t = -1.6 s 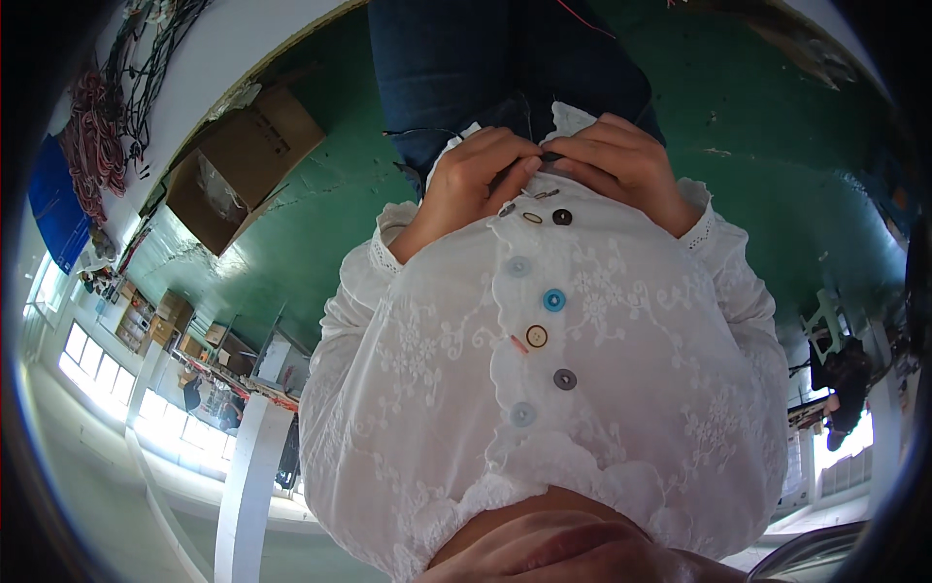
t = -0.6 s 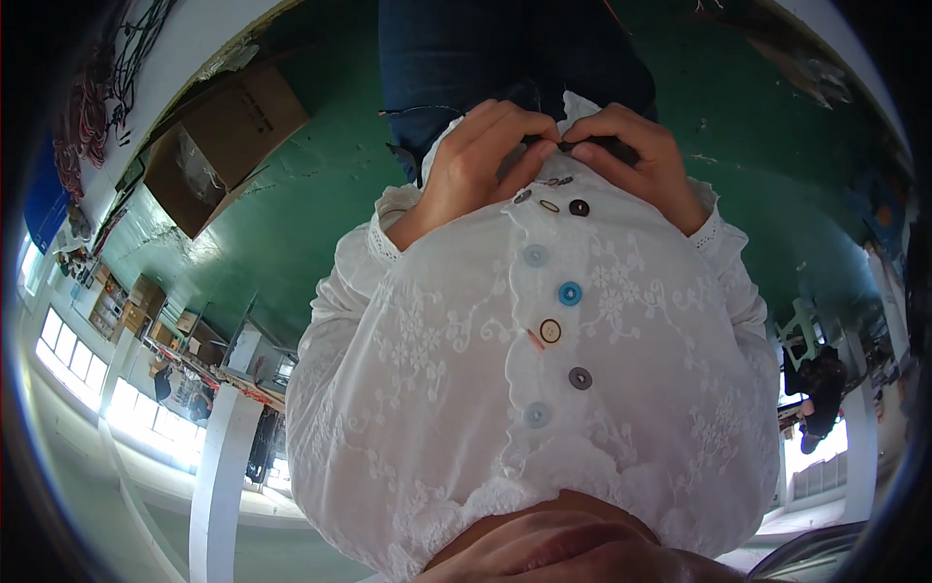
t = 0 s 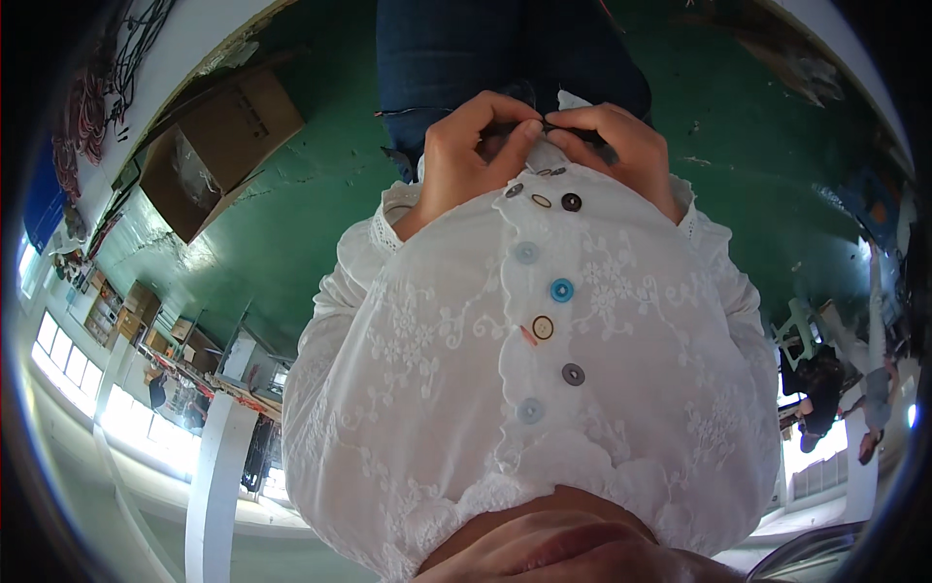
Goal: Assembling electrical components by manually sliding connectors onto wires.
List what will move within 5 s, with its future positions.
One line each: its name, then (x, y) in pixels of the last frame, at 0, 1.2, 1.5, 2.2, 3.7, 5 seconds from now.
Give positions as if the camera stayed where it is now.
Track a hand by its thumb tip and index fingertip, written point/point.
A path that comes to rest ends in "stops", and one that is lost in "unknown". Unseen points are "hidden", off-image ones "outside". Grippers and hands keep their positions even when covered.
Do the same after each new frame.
black-sleeved wire harness: (545, 125) (544, 132) (542, 139) (515, 131) (544, 103) (575, 77)
left hand: (535, 129)/(530, 121) (530, 141)/(533, 137) (531, 147)/(531, 140) (505, 139)/(510, 134) (380, 119)/(378, 100) (528, 74)/(540, 67)
right hand: (555, 138)/(554, 118) (562, 142)/(556, 120) (558, 149)/(552, 129) (533, 148)/(525, 119) (690, 93)/(704, 69) (613, 91)/(607, 61)

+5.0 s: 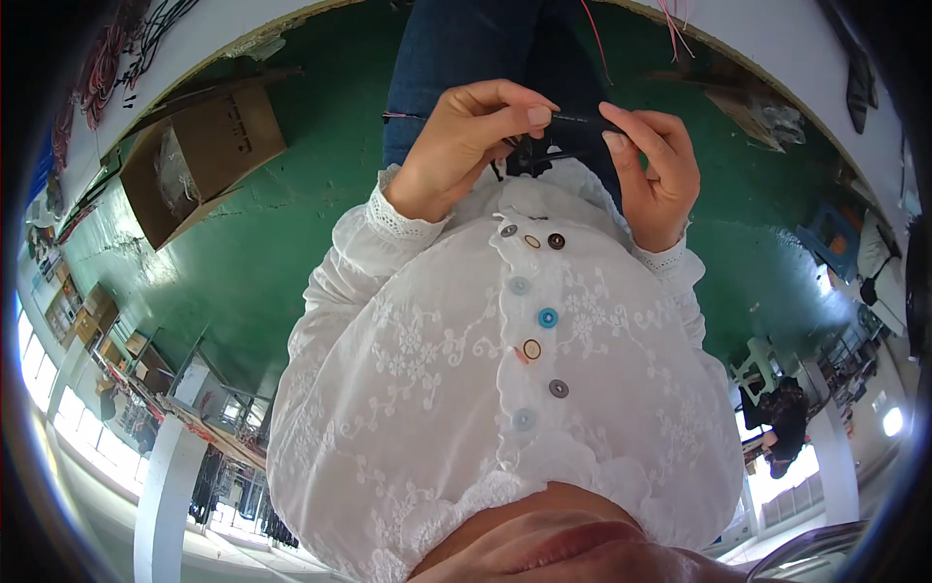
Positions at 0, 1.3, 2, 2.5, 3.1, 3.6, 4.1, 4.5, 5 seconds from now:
black-sleeved wire harness: (574, 122) (568, 125) (549, 136) (544, 133) (555, 136) (575, 83) (648, 105) (675, 111) (629, 68)
left hand: (534, 115)/(544, 110) (533, 112)/(529, 142) (506, 110)/(489, 152) (505, 124)/(492, 146) (500, 121)/(498, 152) (578, 62)/(552, 79) (626, 139)/(641, 125) (629, 132)/(634, 111) (517, 108)/(494, 99)
right hand: (603, 137)/(603, 110) (600, 138)/(593, 110) (587, 155)/(583, 126) (583, 139)/(576, 117) (586, 147)/(581, 126) (587, 89)/(584, 51) (702, 95)/(688, 45) (755, 119)/(738, 86) (808, 92)/(788, 57)

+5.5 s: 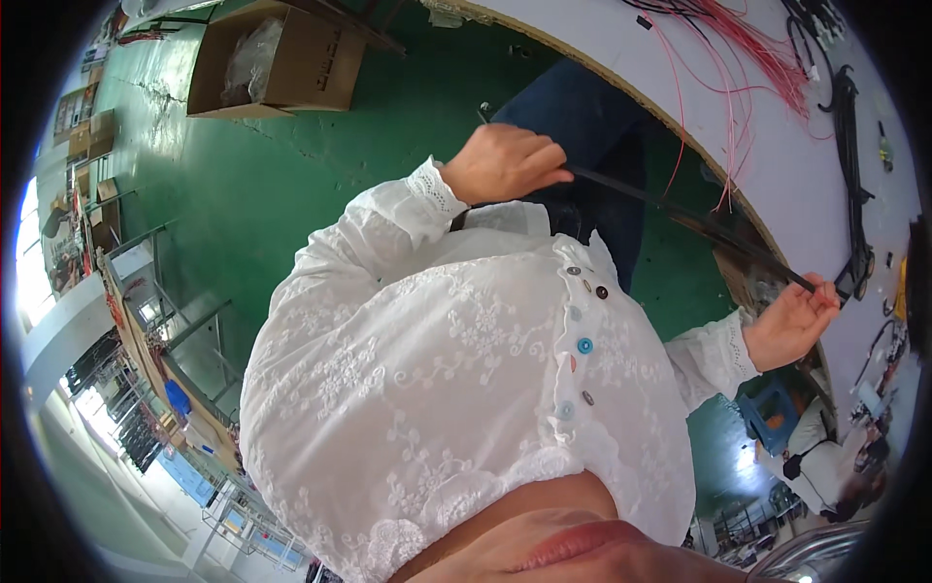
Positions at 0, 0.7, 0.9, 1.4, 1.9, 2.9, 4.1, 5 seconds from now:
black-sleeved wire harness: (684, 216) (771, 291) (764, 285) (772, 282) (770, 233) (720, 165) hidden hidden
left hand: (561, 182)/(546, 166) (605, 228)/(622, 200) (602, 208)/(611, 197) (744, 276)/(770, 250) (781, 228)/(778, 259) (622, 165)/(621, 148) unknown
right hand: (834, 312)/(830, 298) (868, 305)/(870, 276) (881, 308)/(881, 278) (882, 269)/(881, 236) (867, 259)/(866, 223) (858, 214)/(862, 203) unknown

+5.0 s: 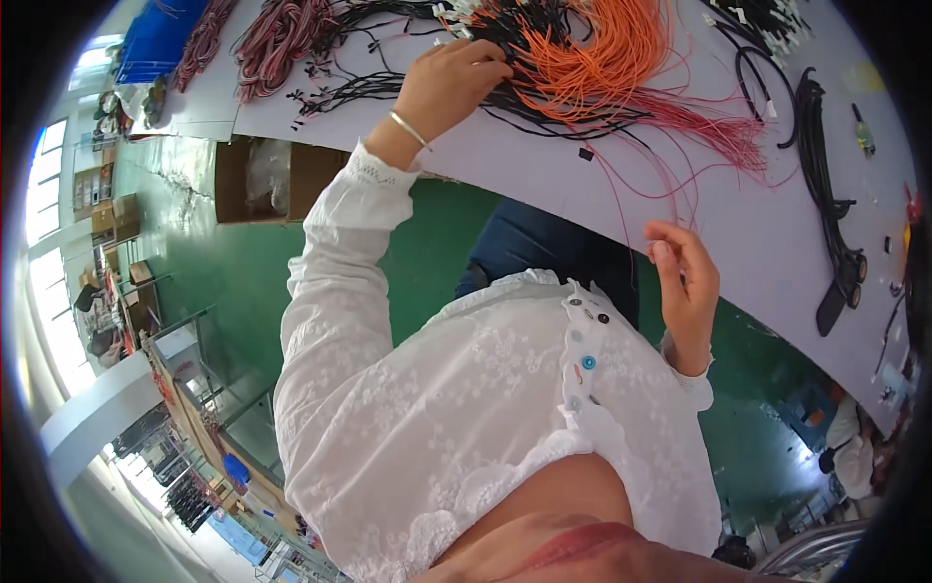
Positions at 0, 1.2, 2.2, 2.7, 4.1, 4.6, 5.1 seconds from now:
orange and pink wires with connectors: (513, 70) (528, 253) (533, 302) (533, 301) (567, 273) (560, 229) (532, 232)
left hand: (488, 74)/(506, 63) (441, 277)/(449, 269) (374, 63)/(380, 50) (386, 94)/(391, 85) (440, 288)/(440, 287) (552, 241)/(557, 225) (523, 240)/(536, 240)
right hand: (662, 244)/(654, 228) (626, 116)/(593, 95) (570, 218)/(551, 227) (550, 210)/(529, 218) (660, 236)/(646, 241) (562, 239)/(546, 248) (683, 226)/(708, 166)

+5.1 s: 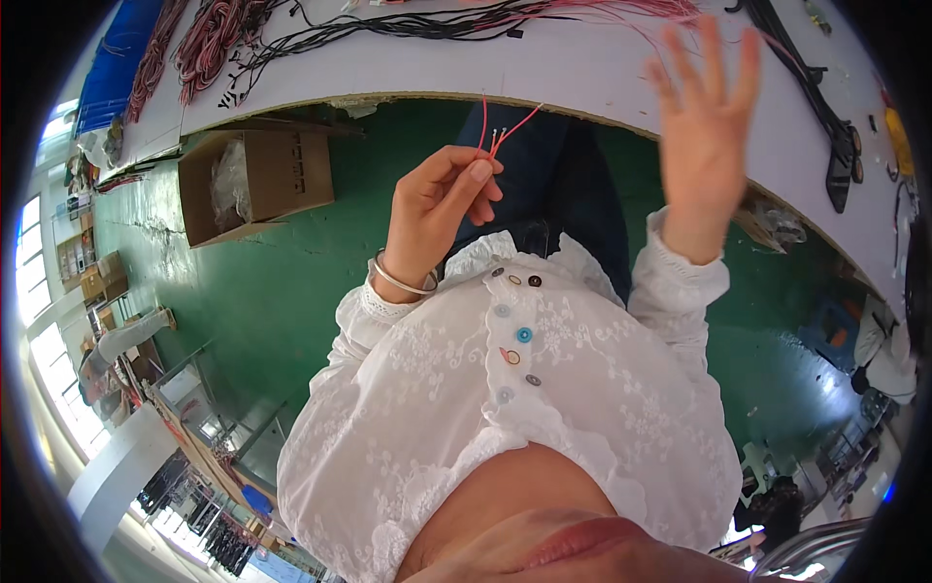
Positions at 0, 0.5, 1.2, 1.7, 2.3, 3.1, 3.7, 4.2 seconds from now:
orange and pink wires with connectors: (488, 154) (526, 150) (536, 150) (513, 187) (531, 205) (573, 158) (582, 157) (508, 113)
left hand: (478, 165)/(496, 165) (514, 166)/(528, 162) (518, 173)/(527, 161) (509, 153)/(518, 131) (528, 178)/(550, 168) (556, 168)/(562, 151) (563, 166)/(575, 149) (504, 114)/(511, 110)
right hand: (674, 95)/(682, 31) (538, 160)/(522, 147) (559, 137)/(544, 129) (549, 156)/(538, 150) (544, 184)/(530, 181) (585, 157)/(583, 150) (596, 161)/(591, 149) (779, 31)/(783, 26)

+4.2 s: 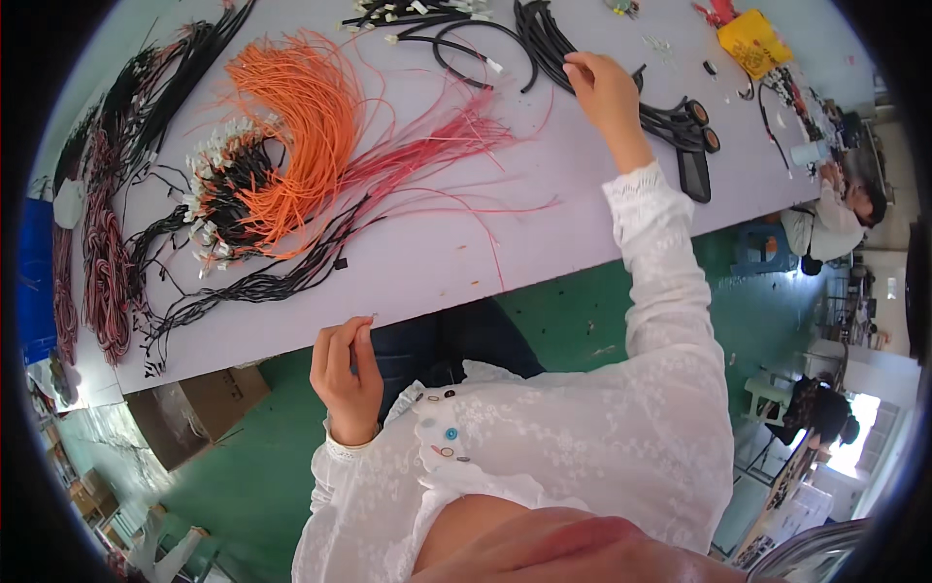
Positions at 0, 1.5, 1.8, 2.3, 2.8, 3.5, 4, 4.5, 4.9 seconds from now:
orange and pink wires with connectors: (364, 324) (409, 324) (419, 330) (432, 333) (447, 345) (439, 340) (441, 347) (441, 348) (438, 340)
black sleeve tube: (571, 70) (537, 316) (539, 320) (537, 319) (528, 312) (522, 312) (519, 318) (509, 323) (516, 312)
left hand: (361, 326)/(365, 319) (402, 328)/(402, 323) (410, 334)/(410, 330) (414, 338)/(419, 330) (425, 353)/(432, 344) (423, 345)/(427, 340) (427, 354)/(437, 347) (432, 357)/(437, 345) (421, 354)/(423, 343)
right hand: (563, 72)/(566, 61) (519, 324)/(504, 309) (520, 328)/(506, 312) (522, 326)/(507, 310) (522, 320)/(505, 310) (525, 319)/(505, 307) (516, 328)/(502, 312) (516, 332)/(498, 313) (522, 316)/(506, 305)

